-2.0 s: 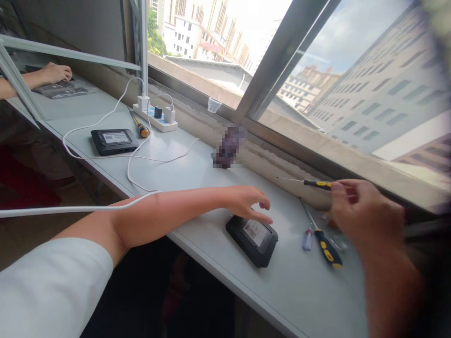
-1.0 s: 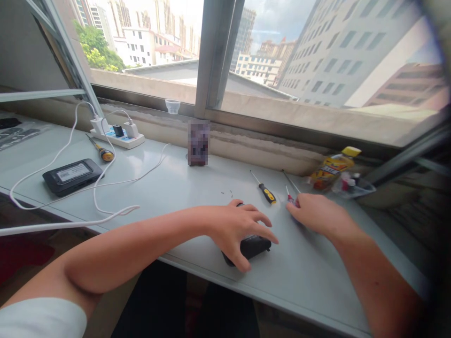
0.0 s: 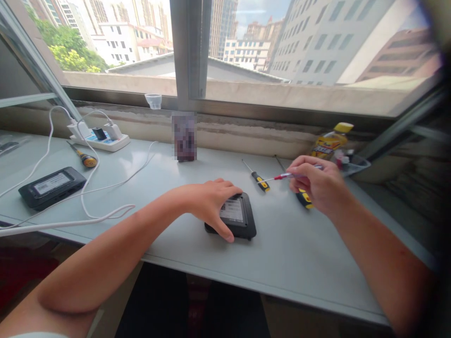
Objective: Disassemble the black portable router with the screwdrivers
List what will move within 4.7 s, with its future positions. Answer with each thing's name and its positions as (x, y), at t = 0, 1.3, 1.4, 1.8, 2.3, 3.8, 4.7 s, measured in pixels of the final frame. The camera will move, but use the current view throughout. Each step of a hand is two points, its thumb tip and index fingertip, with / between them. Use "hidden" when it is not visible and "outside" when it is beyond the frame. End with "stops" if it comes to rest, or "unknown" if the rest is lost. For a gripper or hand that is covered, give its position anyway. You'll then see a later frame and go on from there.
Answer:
clear-handled screwdriver with red collar: (286, 176) (281, 214) (281, 216) (279, 219) (287, 218) stops
left hand: (235, 242)/(244, 194) (249, 243)/(258, 206) (249, 243)/(257, 206) (250, 243)/(257, 208) (249, 243)/(258, 208) (254, 241)/(256, 211) (255, 237)/(256, 215)
right hand: (288, 169)/(294, 171) (279, 216)/(284, 220) (279, 217)/(285, 222) (272, 217)/(283, 224) (288, 218)/(278, 221) (279, 226)/(293, 232) (280, 219)/(298, 230)

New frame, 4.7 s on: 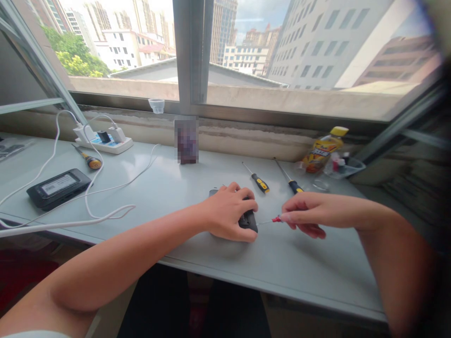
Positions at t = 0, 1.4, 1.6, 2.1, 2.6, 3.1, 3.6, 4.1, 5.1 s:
clear-handled screwdriver with red collar: (283, 219) (278, 214) (278, 214) (279, 203) (278, 195) (277, 196) (277, 201) (278, 204) (278, 205)
left hand: (255, 236)/(256, 215) (256, 234)/(253, 201) stops
right hand: (279, 218)/(297, 230) (277, 219)/(283, 225) (277, 219)/(285, 225) (273, 205)/(276, 202) (269, 189)/(277, 192) (269, 192)/(276, 194) (273, 201)/(271, 204) (278, 207)/(269, 208) (279, 211)/(267, 206)

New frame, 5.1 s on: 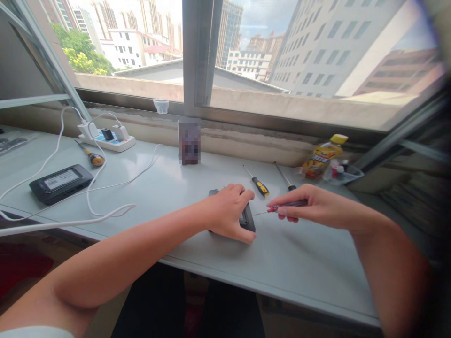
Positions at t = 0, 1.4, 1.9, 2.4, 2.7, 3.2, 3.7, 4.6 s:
black router cover with label: (234, 213) (234, 213) (234, 213) (234, 213) (242, 199) (212, 164) (213, 168) (205, 173)
left hand: (254, 239)/(254, 201) (254, 238)/(254, 202) (255, 236)/(255, 201) (257, 235)/(258, 198) (264, 221)/(256, 182) (205, 129)/(221, 146) (197, 143)/(214, 151) (193, 142)/(204, 150)
right hand: (279, 215)/(266, 209) (272, 217)/(266, 216) (275, 221)/(270, 219) (276, 220)/(269, 221) (276, 220)/(271, 222) (276, 207)/(276, 213) (267, 210)/(282, 215) (266, 210)/(281, 213)

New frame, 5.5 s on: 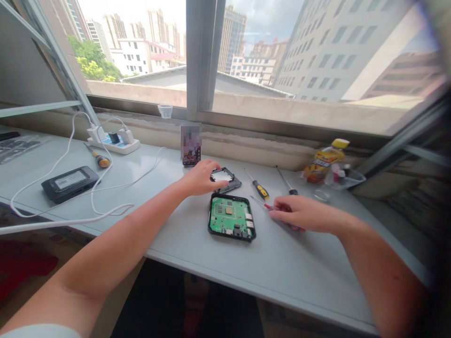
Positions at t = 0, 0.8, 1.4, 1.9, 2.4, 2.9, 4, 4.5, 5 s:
small yellow and black screwdriver: (258, 187) (258, 187) (258, 187) (258, 187) (258, 187) (258, 187) (257, 185) (262, 185) (292, 167)
black router cover with label: (224, 179) (224, 172) (215, 169) (219, 173) stops
black router base shell: (232, 219) (232, 219) (232, 219) (232, 219) (230, 219) (229, 234) (226, 217) stops
green circuit board: (232, 216) (232, 216) (232, 216) (232, 216) (233, 219) (232, 235) (231, 217) stops
left hand: (229, 184)/(223, 173) (230, 180)/(217, 161) (219, 181)/(213, 159) (223, 175)/(220, 160) (217, 192)/(211, 196) (211, 205)/(210, 208) (213, 195)/(212, 197) stops
right hand: (266, 215)/(281, 218) (266, 213)/(281, 217) (266, 211)/(278, 215) (265, 207)/(276, 212) (246, 216)/(264, 232) (246, 228)/(262, 242) (260, 191)/(264, 187) (267, 189)/(266, 183) (306, 167)/(306, 171)

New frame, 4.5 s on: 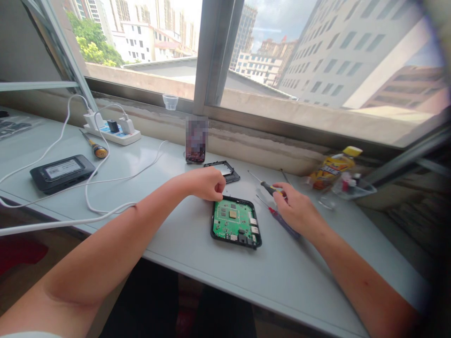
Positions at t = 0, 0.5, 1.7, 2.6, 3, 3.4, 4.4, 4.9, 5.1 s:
small yellow and black screwdriver: (267, 188) (303, 173) (287, 193) (293, 196) (292, 196) (296, 195) (294, 191) (277, 189) (267, 196)
left hand: (217, 196)/(217, 197) (217, 196)/(217, 197) (218, 196)/(217, 197) (252, 223)/(250, 219) (251, 224)/(250, 222) (250, 224)/(249, 223) (252, 233)/(251, 220) (250, 228)/(250, 215) (236, 210)/(241, 204)
right hand: (273, 193)/(272, 186) (318, 174)/(318, 178) (302, 173)/(293, 183) (302, 172)/(299, 185) (300, 172)/(297, 185) (306, 170)/(303, 184) (305, 171)/(303, 181) (280, 191)/(284, 191) (272, 202)/(277, 203)

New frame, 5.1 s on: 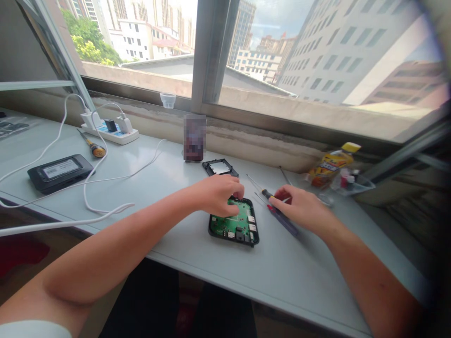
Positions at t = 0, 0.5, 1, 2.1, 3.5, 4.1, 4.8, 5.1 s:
small yellow and black screwdriver: (265, 193) (253, 184) (253, 184) (253, 184) (253, 184) (253, 184) hidden hidden
black router base shell: (233, 223) (234, 222) (234, 226) (236, 230) (238, 232) (238, 231) (239, 231) (240, 224)
green circuit board: (233, 221) (233, 219) (237, 220) (241, 221) (243, 223) (244, 221) (246, 219) (246, 209)
left hand: (234, 207)/(239, 202) (231, 210)/(233, 205) (236, 248)/(252, 201) (238, 249)/(249, 206) (240, 253)/(251, 206) (240, 250)/(251, 204) (240, 248)/(253, 201) (246, 241)/(257, 190)
right hand: (270, 199)/(275, 200) (259, 214)/(258, 198) (255, 227)/(254, 219) (258, 233)/(258, 224) (261, 234)/(262, 227) (259, 222)/(262, 215) (253, 203)/(250, 202) (257, 196)/(255, 195)

